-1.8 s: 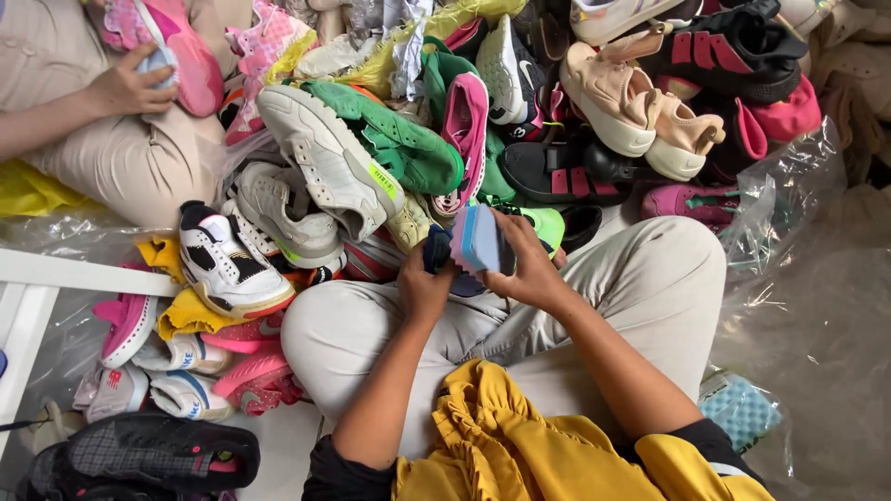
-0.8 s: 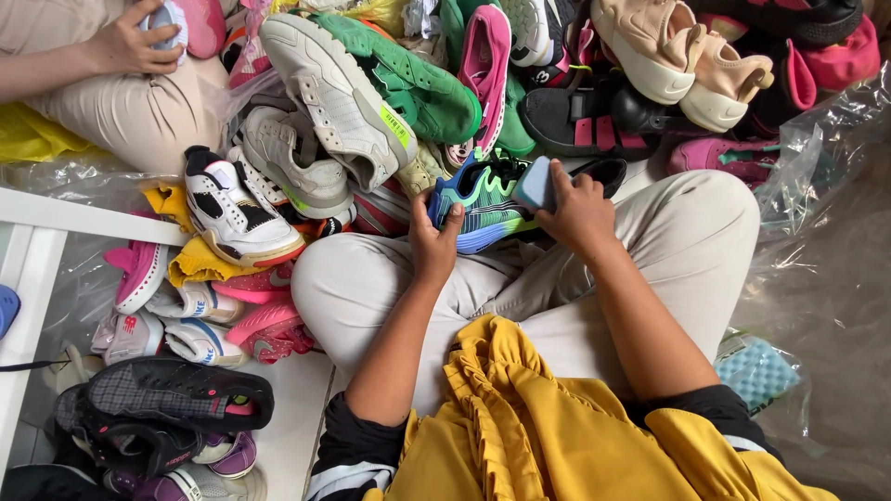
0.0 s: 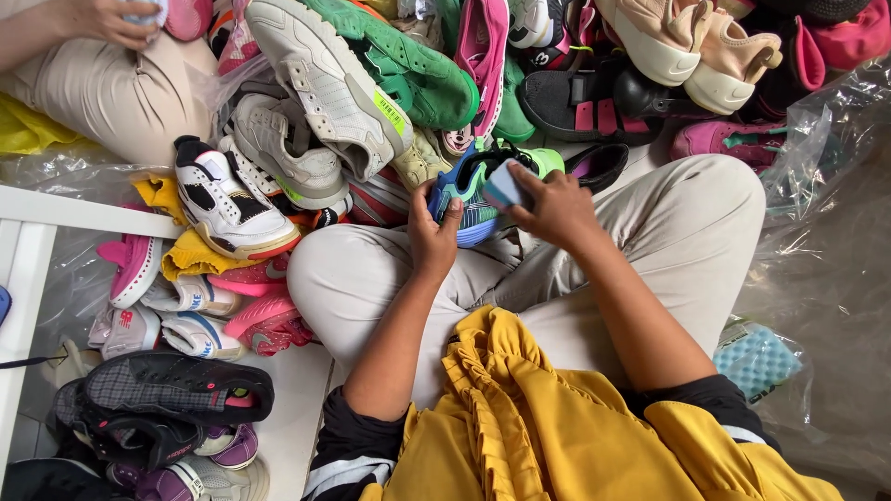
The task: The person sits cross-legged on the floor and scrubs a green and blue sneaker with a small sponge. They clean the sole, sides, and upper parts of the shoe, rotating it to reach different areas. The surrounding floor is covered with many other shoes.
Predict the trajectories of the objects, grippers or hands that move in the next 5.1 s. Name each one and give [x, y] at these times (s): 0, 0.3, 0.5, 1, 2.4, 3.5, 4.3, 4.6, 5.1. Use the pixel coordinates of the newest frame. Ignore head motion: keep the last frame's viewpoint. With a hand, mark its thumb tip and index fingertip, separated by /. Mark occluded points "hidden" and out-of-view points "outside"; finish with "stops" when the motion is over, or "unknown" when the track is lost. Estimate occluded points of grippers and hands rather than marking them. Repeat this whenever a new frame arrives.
green and blue sneaker: [484, 188] [491, 192] [494, 192] [493, 190] [504, 184] [509, 181] [503, 193] [497, 189] [480, 184]
small blue and pink sponge: [505, 186] [542, 179] [557, 170] [557, 169] [488, 188] [490, 196] [563, 150] [555, 140] [533, 133]
left hand: [457, 197]/[435, 180] [457, 195]/[434, 178] [457, 194]/[434, 179] [452, 193]/[429, 181] [485, 220]/[482, 222] [453, 215]/[461, 223] [493, 257]/[468, 228] [490, 234]/[465, 205] [455, 224]/[447, 193]
right hand: [513, 213]/[512, 171] [553, 204]/[540, 156] [579, 204]/[562, 145] [553, 192]/[569, 139] [512, 219]/[492, 151] [514, 227]/[498, 165] [558, 172]/[586, 133] [554, 172]/[580, 118] [534, 162]/[541, 120]

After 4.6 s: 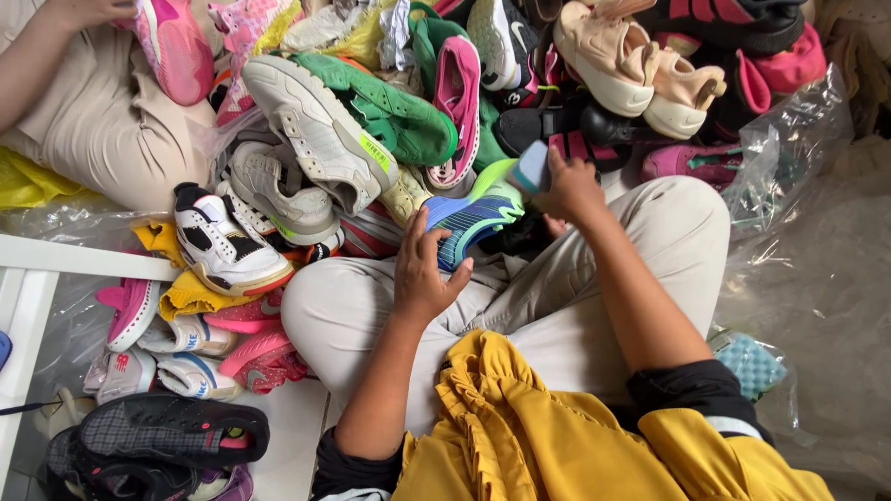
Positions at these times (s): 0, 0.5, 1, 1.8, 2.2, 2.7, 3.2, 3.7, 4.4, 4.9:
small blue and pink sponge: [530, 168] [510, 164] [545, 154] [554, 165] [510, 172] [541, 170] [559, 156] [465, 215] [550, 177] [557, 175]
left hand: [473, 259]/[447, 233] [441, 252]/[431, 223] [439, 250]/[430, 224] [439, 251]/[428, 226] [439, 249]/[430, 225] [438, 248]/[428, 224] [440, 248]/[429, 224] [439, 249]/[450, 238] [444, 258]/[447, 234] [481, 242]/[461, 213]
right hand: [532, 198]/[552, 148] [512, 190]/[516, 151] [539, 184]/[560, 141] [563, 175]/[569, 151] [520, 200]/[523, 144] [536, 195]/[564, 156] [572, 170]/[580, 134] [487, 236]/[452, 199] [550, 191]/[553, 164] [561, 183]/[560, 161]

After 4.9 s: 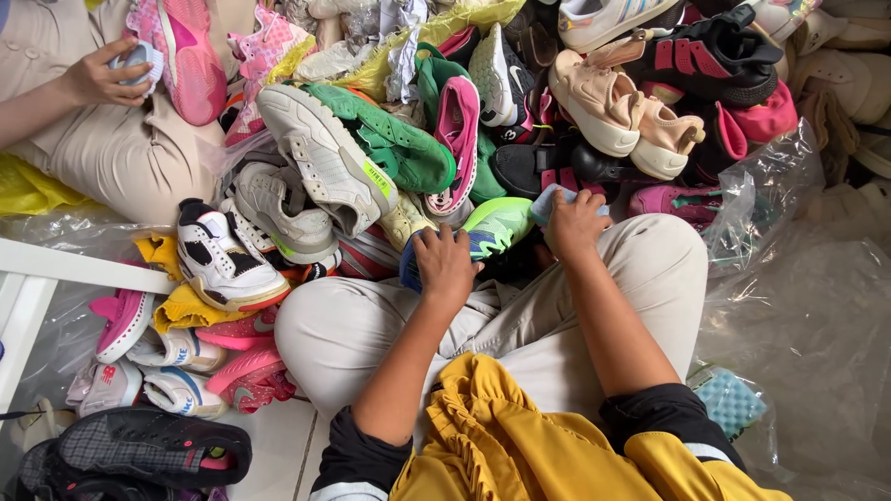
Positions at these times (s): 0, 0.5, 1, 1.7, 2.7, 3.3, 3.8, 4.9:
green and blue sneaker: [480, 234] [476, 213] [477, 225] [489, 228] [474, 224] [471, 229] [464, 221] [486, 247]
small blue and pink sponge: [553, 205] [558, 160] [539, 167] [546, 166] [532, 177] [522, 213] [489, 235] [563, 175]
left hand: [478, 265]/[460, 235] [428, 241]/[430, 234] [435, 245]/[433, 241] [446, 260]/[451, 241] [436, 238]/[442, 252] [438, 243]/[442, 267] [437, 229]/[439, 257] [424, 235]/[468, 241]
right hand: [556, 211]/[556, 191] [552, 187]/[583, 144] [533, 192]/[551, 153] [545, 192]/[555, 154] [537, 200]/[541, 159] [528, 237]/[533, 191] [499, 246]/[483, 216] [544, 195]/[588, 173]

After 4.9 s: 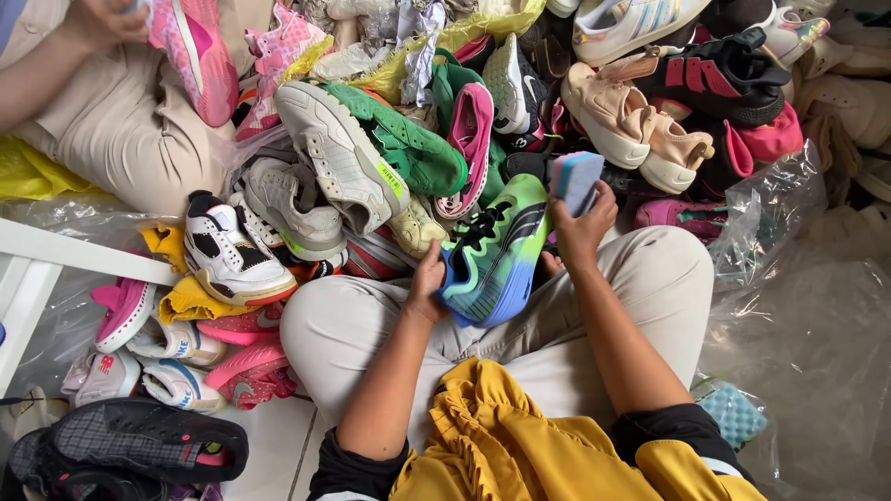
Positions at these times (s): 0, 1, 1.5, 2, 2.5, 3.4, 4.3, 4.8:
green and blue sneaker: [497, 250] [470, 233] [452, 238] [445, 236] [459, 227] [455, 237] [460, 232] [470, 236]
small blue and pink sponge: [575, 182] [526, 181] [479, 186] [473, 221] [533, 187] [501, 206] [465, 236] [531, 193]
left hand: [436, 235]/[479, 244] [443, 244]/[419, 216] [419, 233]/[421, 229] [403, 224]/[423, 236] [412, 224]/[425, 225] [431, 227]/[439, 235] [429, 242]/[435, 241] [430, 244]/[434, 229]
right hand: [555, 201]/[600, 181] [523, 202]/[550, 176] [510, 218]/[487, 152] [502, 235]/[467, 197] [547, 206]/[541, 170] [520, 224]/[503, 186] [488, 256]/[467, 211] [542, 209]/[539, 182]

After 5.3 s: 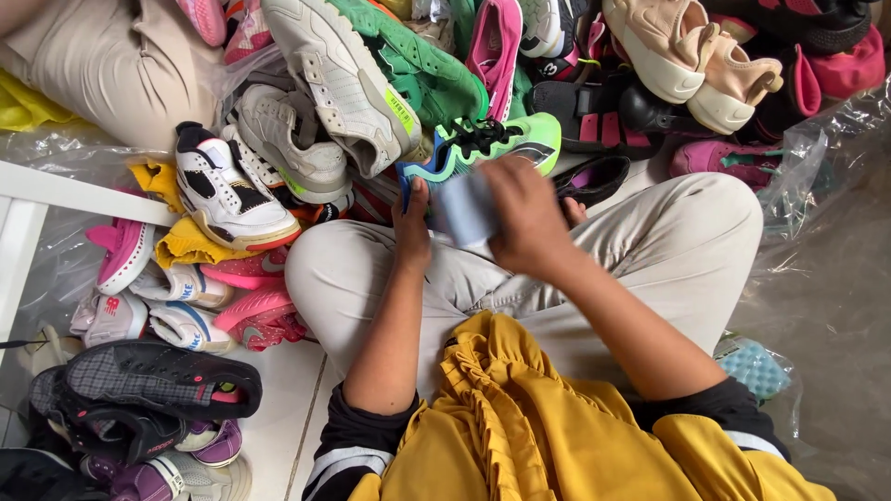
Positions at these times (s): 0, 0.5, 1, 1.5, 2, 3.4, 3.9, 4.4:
green and blue sneaker: [479, 156] [463, 173] [472, 172] [478, 175] [477, 179] [462, 190] [492, 195] [481, 199]
small blue and pink sponge: [465, 209] [521, 154] [565, 127] [571, 128] [553, 136] [482, 190] [538, 168] [527, 173]
left hand: [420, 181]/[430, 176] [398, 173]/[407, 172] [412, 163]/[396, 167] [423, 181]/[418, 173] [433, 186]/[424, 172] [487, 216]/[484, 222] [490, 217]/[501, 212] [476, 209]/[409, 184]
right hand: [502, 229]/[477, 165] [554, 171]/[528, 122] [570, 155]/[577, 107] [571, 156]/[593, 113] [555, 157]/[571, 120] [517, 215]/[477, 154] [554, 188]/[541, 145] [552, 195]/[534, 145]

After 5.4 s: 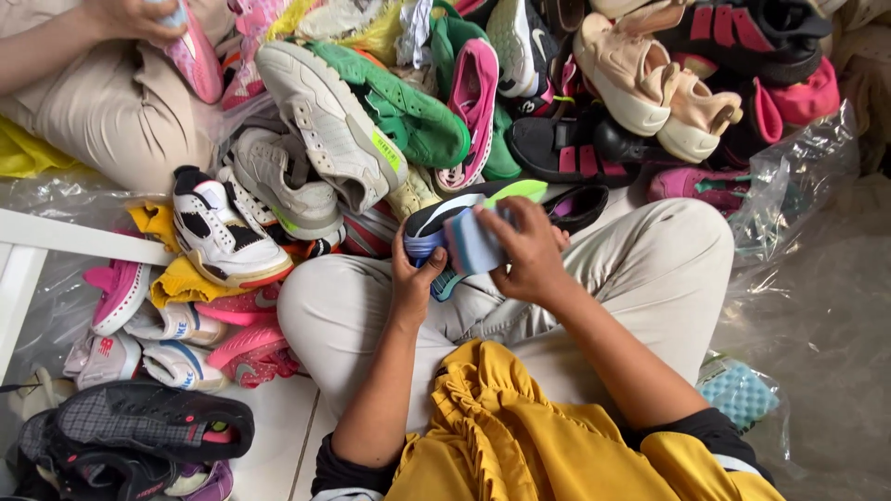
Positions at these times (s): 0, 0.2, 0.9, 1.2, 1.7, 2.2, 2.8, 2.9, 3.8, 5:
green and blue sneaker: [452, 230] [455, 230] [466, 228] [462, 219] [454, 206] [456, 205] [458, 210] [460, 210] [460, 226] [480, 264]
small blue and pink sponge: [473, 241] [473, 233] [552, 170] [554, 160] [479, 204] [470, 202] [549, 161] [551, 159] [558, 162] [473, 234]
left hand: [453, 247]/[415, 217] [441, 245]/[407, 217] [421, 228]/[399, 216] [404, 224]/[399, 219] [388, 222]/[403, 218] [392, 223]/[402, 223] [392, 221]/[405, 218] [392, 222]/[407, 220] [412, 229]/[397, 215] [455, 264]/[475, 253]
right hand: [500, 258]/[478, 207] [493, 252]/[470, 203] [551, 202]/[575, 146] [543, 189]/[579, 137] [477, 242]/[504, 175] [469, 235]/[485, 187] [542, 168]/[567, 141] [543, 165]/[564, 144] [552, 162]/[579, 145] [501, 236]/[463, 216]

